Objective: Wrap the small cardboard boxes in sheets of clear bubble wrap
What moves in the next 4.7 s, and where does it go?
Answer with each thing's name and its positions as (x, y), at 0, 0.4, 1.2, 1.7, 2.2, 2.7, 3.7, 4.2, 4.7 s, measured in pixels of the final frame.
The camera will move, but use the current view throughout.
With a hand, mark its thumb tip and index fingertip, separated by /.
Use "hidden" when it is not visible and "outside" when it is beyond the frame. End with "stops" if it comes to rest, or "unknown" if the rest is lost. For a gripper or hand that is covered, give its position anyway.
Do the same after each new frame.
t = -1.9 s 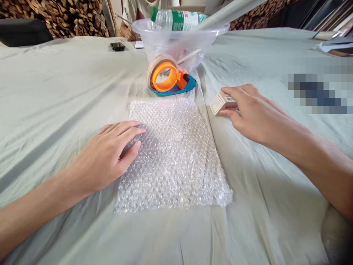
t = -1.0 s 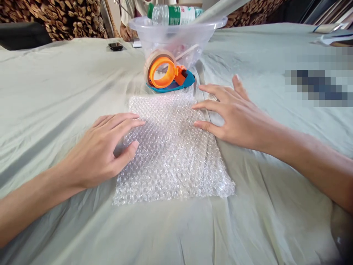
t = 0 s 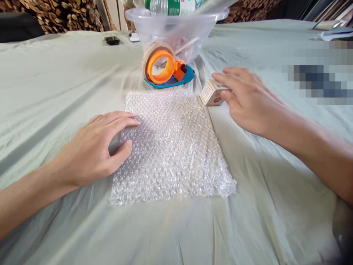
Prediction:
small white cardboard box: (213, 93) (212, 93) (172, 115) (172, 113) (172, 113) (170, 116) (169, 117) (169, 117) (163, 128)
sheet of clear bubble wrap: (169, 144) (169, 144) (169, 144) (169, 144) (169, 144) (169, 144) (183, 135) (177, 160) (178, 159)
left hand: (130, 138)/(139, 125) (132, 135)/(137, 115) (141, 144)/(143, 119) (140, 144)/(140, 110) (142, 145)/(141, 115) (142, 145)/(142, 115) (127, 135)/(143, 137) (123, 136)/(137, 148) (118, 141)/(137, 148)
right hand: (217, 93)/(204, 78) (212, 104)/(212, 77) (177, 122)/(164, 102) (193, 100)/(179, 95) (182, 115)/(173, 103) (180, 117)/(171, 104) (191, 119)/(197, 98) (192, 118)/(196, 89) (190, 116)/(188, 105)

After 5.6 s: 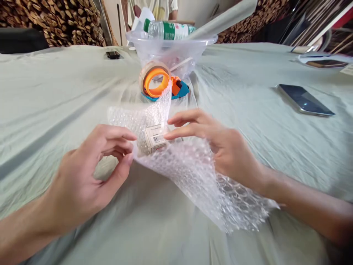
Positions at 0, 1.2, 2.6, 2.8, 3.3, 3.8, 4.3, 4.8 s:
sheet of clear bubble wrap: (185, 162) (191, 171) (183, 177) (185, 176) (183, 176) (185, 173) (188, 173) (189, 180)
left hand: (126, 154)/(132, 137) (137, 158)/(165, 142) (155, 119)/(152, 141) (147, 115)/(144, 124) (157, 124)/(150, 141) unknown
right hand: (175, 149)/(166, 143) (183, 156)/(166, 158) (188, 153)/(166, 161) (185, 160)/(164, 162) (190, 156)/(164, 161) (184, 162)/(162, 160) (184, 158)/(161, 158) (186, 152)/(161, 152)

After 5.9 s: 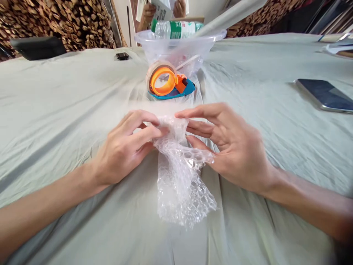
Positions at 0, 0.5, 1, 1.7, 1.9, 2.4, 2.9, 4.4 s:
sheet of clear bubble wrap: (179, 166) (181, 167) (195, 138) (175, 129) (173, 130) (173, 133) (175, 139) (173, 132)
left hand: (154, 134)/(162, 138) (153, 137)/(168, 143) (164, 151)/(170, 153) (171, 135)/(160, 134) (170, 136)/(150, 122) (170, 139)/(171, 136) (171, 155)/(170, 148) (171, 147)/(175, 121)
right hand: (185, 139)/(183, 124) (180, 151)/(163, 133) (180, 138)/(181, 141) (177, 140)/(183, 147) (174, 136)/(191, 138) (168, 134)/(200, 125) (167, 128)/(188, 129) (186, 142)/(171, 125)

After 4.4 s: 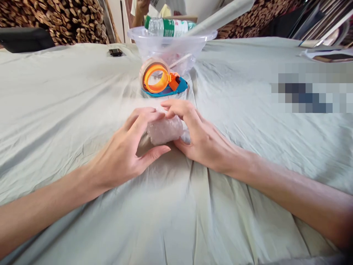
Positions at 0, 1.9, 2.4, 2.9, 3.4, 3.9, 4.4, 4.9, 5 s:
sheet of clear bubble wrap: (165, 129) (166, 135) (164, 134) (160, 137) (165, 134) (164, 133) (166, 134) (164, 137) (164, 138)
piece of clear tape: hidden hidden (189, 129) (151, 132) (164, 112) (171, 107) (163, 127) (159, 123) (159, 125)
left hand: (164, 143)/(167, 118) (161, 143)/(165, 127) (165, 143)/(162, 125) (163, 141)/(160, 126) (159, 143)/(160, 131) (159, 142)/(160, 131) (159, 142)/(163, 132) (160, 142)/(160, 138) (160, 141)/(157, 142)

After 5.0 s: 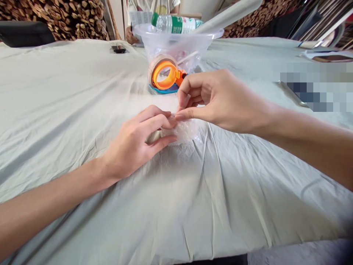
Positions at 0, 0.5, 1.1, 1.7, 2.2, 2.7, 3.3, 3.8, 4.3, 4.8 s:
small white cardboard box: hidden hidden hidden hidden hidden hidden hidden (178, 124) (175, 120) (168, 119)
sheet of clear bubble wrap: (179, 131) (179, 131) (181, 129) (184, 130) (180, 130) (179, 129) (182, 131) (178, 124) (175, 120) (168, 119)
piece of clear tape: (175, 118) (177, 115) (179, 110) (180, 113) (178, 107) (178, 114) (182, 117) hidden hidden hidden
left hand: (176, 135)/(173, 135) (175, 137)/(186, 128) (175, 137)/(183, 129) (169, 135)/(184, 130) (169, 135)/(178, 126) (172, 136)/(177, 123) (173, 135)/(176, 124) (171, 139)/(183, 102) (171, 133)/(172, 106) (159, 124)/(185, 109)
right hand: (169, 120)/(182, 109) (169, 118)/(180, 111) (173, 99)/(181, 108) (174, 115)/(187, 115) (176, 100)/(180, 106) (177, 112)/(177, 119) (182, 117)/(187, 132) (183, 124)/(165, 99) (172, 128)/(164, 104) (173, 122)/(165, 107)

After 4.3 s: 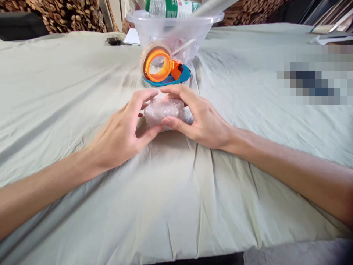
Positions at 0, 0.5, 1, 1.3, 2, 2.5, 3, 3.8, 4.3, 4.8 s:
small white cardboard box: (164, 113) (156, 111) (153, 109) (154, 108) (146, 103) (148, 110) (146, 107) stops
sheet of clear bubble wrap: (164, 113) (156, 111) (153, 110) (154, 108) (147, 105) (148, 112) (146, 109) (148, 109) (149, 108) (150, 107)
left hand: (160, 126)/(161, 97) (147, 117)/(173, 99) (152, 121)/(162, 93) (155, 119)/(165, 97) (148, 111)/(151, 92) (153, 115)/(151, 97) (148, 108)/(147, 95) (149, 107)/(155, 92) (148, 106)/(155, 93) (144, 105)/(153, 94)
right hand: (160, 120)/(153, 95) (160, 114)/(152, 98) (171, 101)/(166, 104) (170, 102)/(169, 100) (173, 108)/(161, 107) (168, 110)/(166, 116) (167, 110)/(164, 119) (168, 110)/(161, 115) (171, 110)/(165, 122) (180, 103)/(171, 118)

